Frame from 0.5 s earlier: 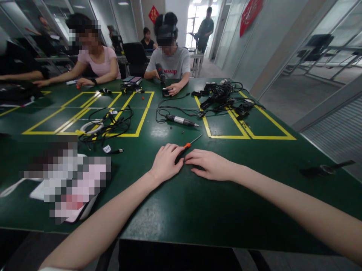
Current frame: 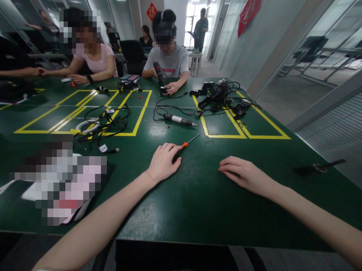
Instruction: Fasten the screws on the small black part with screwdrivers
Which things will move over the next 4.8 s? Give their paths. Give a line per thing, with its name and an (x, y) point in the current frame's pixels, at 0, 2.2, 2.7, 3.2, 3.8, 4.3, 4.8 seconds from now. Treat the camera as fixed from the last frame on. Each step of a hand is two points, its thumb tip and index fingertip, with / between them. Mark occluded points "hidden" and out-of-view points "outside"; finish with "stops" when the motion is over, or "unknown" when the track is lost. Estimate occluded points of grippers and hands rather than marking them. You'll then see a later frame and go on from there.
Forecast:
small black part with strap: (318, 168) hidden (323, 166) (322, 167) (321, 168) (324, 166) (328, 164)

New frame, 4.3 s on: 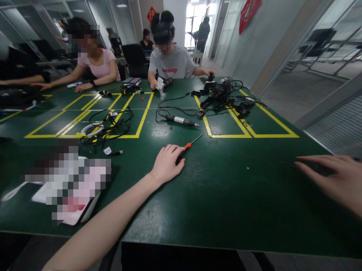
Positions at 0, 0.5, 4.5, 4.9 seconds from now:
right hand: (296, 165)/(296, 161) (279, 162)/(280, 164) unknown

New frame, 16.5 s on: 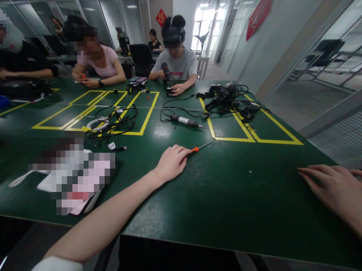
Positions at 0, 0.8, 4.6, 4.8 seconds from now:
right hand: (301, 174)/(295, 173) (302, 171)/(308, 169) (317, 174)/(352, 169) (320, 174)/(349, 171)

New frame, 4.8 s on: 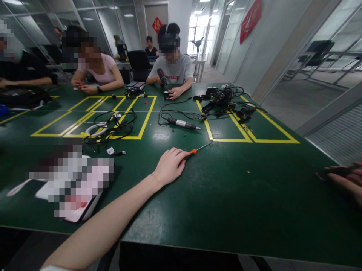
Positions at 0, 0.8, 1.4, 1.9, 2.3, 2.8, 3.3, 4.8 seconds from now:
small black part with strap: (329, 173) (330, 174) (329, 174) (271, 178) (217, 182) (209, 179) (201, 178) (201, 177)
left hand: (184, 160)/(190, 155) (183, 160)/(190, 155) (183, 160)/(189, 156) (183, 160)/(189, 155) (187, 162)/(193, 156) (190, 168)/(198, 157) (202, 185)/(205, 172) (198, 185)/(198, 179)
right hand: (318, 172)/(346, 168) (322, 173)/(337, 168) (318, 173)/(341, 171) unknown

